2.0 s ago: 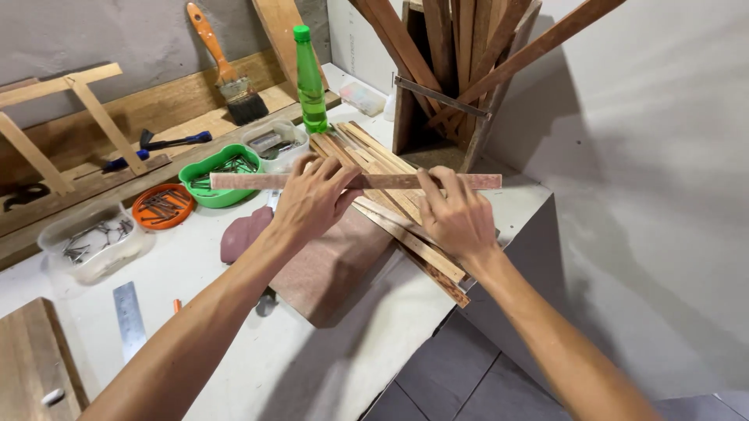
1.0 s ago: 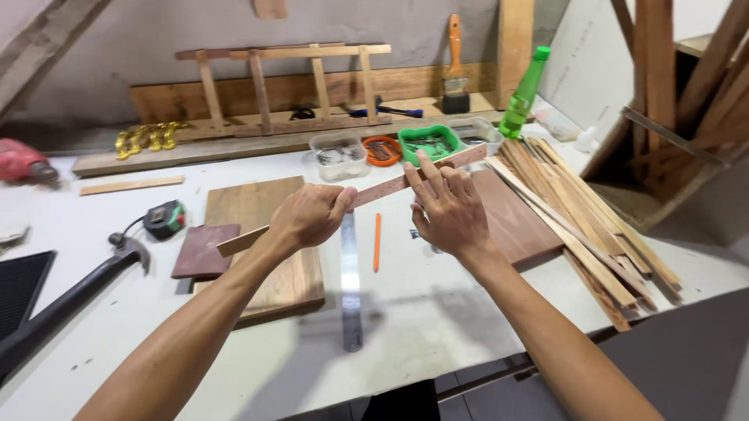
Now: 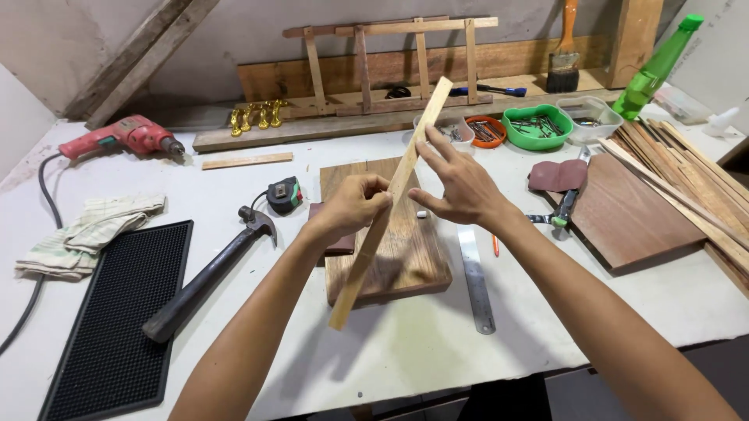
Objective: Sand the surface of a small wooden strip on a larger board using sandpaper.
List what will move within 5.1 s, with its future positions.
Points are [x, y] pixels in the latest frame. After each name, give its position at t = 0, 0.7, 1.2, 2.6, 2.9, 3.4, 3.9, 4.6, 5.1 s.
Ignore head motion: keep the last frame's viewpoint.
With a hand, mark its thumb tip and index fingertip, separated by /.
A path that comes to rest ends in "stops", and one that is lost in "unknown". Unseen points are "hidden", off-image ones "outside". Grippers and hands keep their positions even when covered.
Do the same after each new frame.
long thin wooden strip: [392, 199] [376, 247] [382, 255] [377, 256] [376, 256] [377, 255] [372, 263] [368, 261] [377, 266]
folded maroon sandpaper square: [326, 228] [326, 228] [326, 228] [326, 228] [326, 228] [326, 228] [326, 228] [320, 219] [356, 242]
left hand: [391, 196]/[395, 196] [377, 237]/[371, 223] [379, 243]/[370, 218] [373, 228]/[357, 200] [379, 237]/[366, 213] [373, 235]/[363, 209] [365, 229]/[355, 218] [308, 196]/[291, 177] [351, 248]/[368, 224]
right hand: [411, 193]/[421, 141] [379, 256]/[371, 197] [383, 257]/[376, 207] [378, 256]/[372, 204] [378, 255]/[373, 204] [379, 252]/[374, 203] [374, 258]/[368, 197] [328, 255]/[310, 181] [378, 268]/[371, 201]

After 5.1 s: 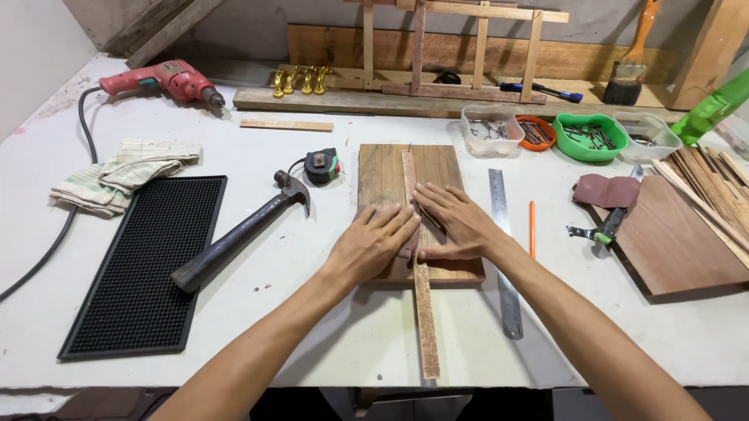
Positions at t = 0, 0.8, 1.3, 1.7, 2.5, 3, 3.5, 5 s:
long thin wooden strip: [419, 257] [414, 252] [418, 254] [418, 249] [413, 246] [415, 251] [413, 238] [414, 250]
folded maroon sandpaper square: [392, 230] [398, 203] [397, 219] [397, 187] [396, 185] [390, 225] [391, 165] [394, 214]
left hand: [395, 235]/[415, 214] [417, 206]/[413, 189] [406, 234]/[418, 210] [417, 196]/[417, 177] [403, 196]/[414, 175] [404, 243]/[413, 218] [406, 172]/[411, 157] [410, 232]/[417, 206]
right hand: [419, 259]/[417, 191] [410, 258]/[424, 172] [414, 254]/[415, 175] [411, 256]/[423, 167] [409, 255]/[425, 177] stops

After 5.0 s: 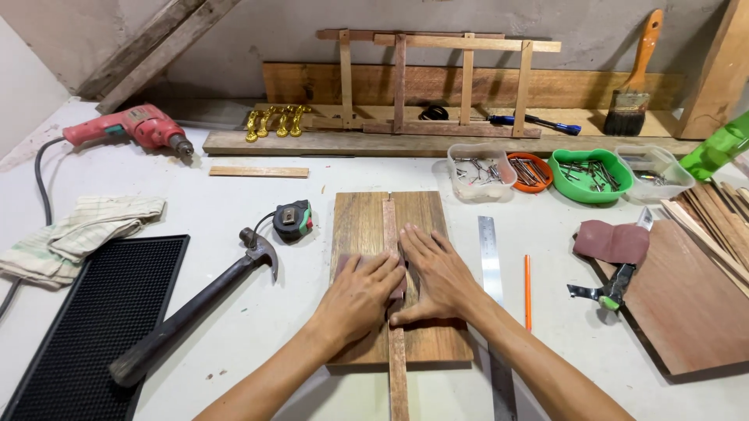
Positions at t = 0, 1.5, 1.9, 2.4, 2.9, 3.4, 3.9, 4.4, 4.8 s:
long thin wooden strip: [396, 322] [397, 320] [399, 307] [398, 320] [400, 309] [399, 314] [397, 323] [396, 307] [397, 320]
folded maroon sandpaper square: [372, 277] [370, 271] [376, 213] [369, 270] [370, 228] [368, 240] [367, 292] [372, 212] [371, 251]
left hand: [390, 299]/[398, 266] [387, 284]/[393, 264] [399, 215]/[397, 204] [386, 281]/[392, 262] [387, 232]/[390, 223] [385, 250]/[390, 237] [384, 304]/[391, 279] [392, 218]/[392, 209] [390, 258]/[396, 237]

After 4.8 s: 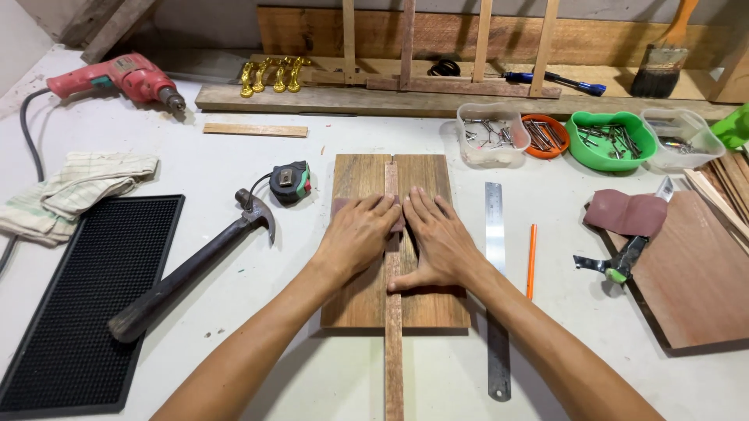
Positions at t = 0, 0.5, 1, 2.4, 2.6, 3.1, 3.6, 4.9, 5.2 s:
folded maroon sandpaper square: [369, 218] [370, 248] [376, 179] [374, 185] [372, 214] [366, 230] [370, 178] [379, 183] [376, 224]
left hand: [388, 225]/[394, 204] [388, 265]/[394, 239] [400, 185]/[398, 175] [390, 192]/[399, 178] [389, 228]/[398, 203] [386, 238]/[391, 220] [390, 187]/[394, 171] [396, 188]/[400, 171] [397, 245]/[401, 212]

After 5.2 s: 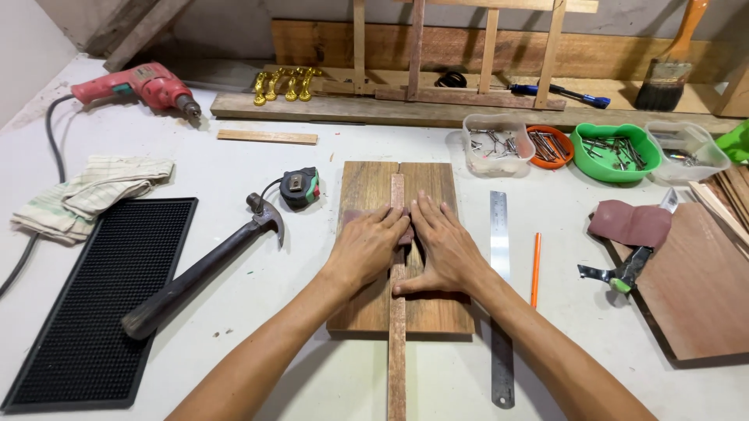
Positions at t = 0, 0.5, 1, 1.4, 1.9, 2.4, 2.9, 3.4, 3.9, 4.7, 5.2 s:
long thin wooden strip: [398, 294] [398, 314] [404, 314] [400, 312] [402, 314] [403, 291] [404, 252] [407, 208] [409, 184] stops
folded maroon sandpaper square: [378, 228] [364, 243] [354, 259] [340, 255] stops
left hand: [398, 250]/[403, 217] [388, 245]/[384, 234] [346, 240]/[327, 207] [389, 269]/[372, 275] [407, 299]/[387, 290] [415, 292]/[392, 274] [410, 270]/[393, 224] [415, 217]/[403, 179] [415, 191]/[404, 156] [383, 196]/[378, 162] [321, 247]/[307, 211]
right hand: [395, 296]/[419, 201] [395, 289]/[404, 220] [384, 285]/[388, 245] [405, 278]/[403, 253] [423, 275]/[407, 251] [421, 262]/[410, 234] [417, 224]/[409, 201] [419, 184]/[414, 163] [417, 162]/[414, 143] [405, 174]/[410, 146] [339, 307]/[337, 214]

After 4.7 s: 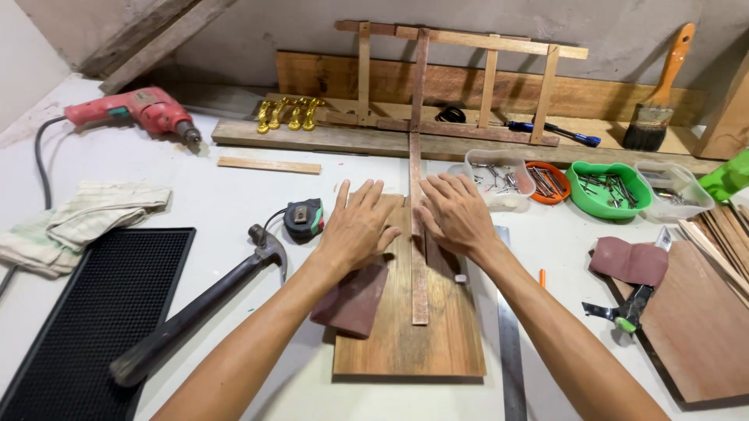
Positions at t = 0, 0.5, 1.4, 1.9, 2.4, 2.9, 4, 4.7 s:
folded maroon sandpaper square: [352, 297] [352, 294] [272, 288] [347, 303] [410, 311] [402, 293] [408, 299] [406, 300]
left hand: [398, 231]/[394, 197] [337, 285]/[321, 245] [250, 312]/[251, 294] [342, 344]/[345, 303] [417, 322]/[438, 303] [409, 314]/[435, 289] [419, 307]/[434, 289] [413, 315]/[434, 298]
right hand: [420, 209]/[425, 181] [354, 350]/[352, 249] [301, 282]/[284, 243] [366, 297]/[366, 284] [462, 304]/[447, 275] [448, 254]/[427, 240] [462, 243]/[431, 215] [452, 237]/[429, 217]

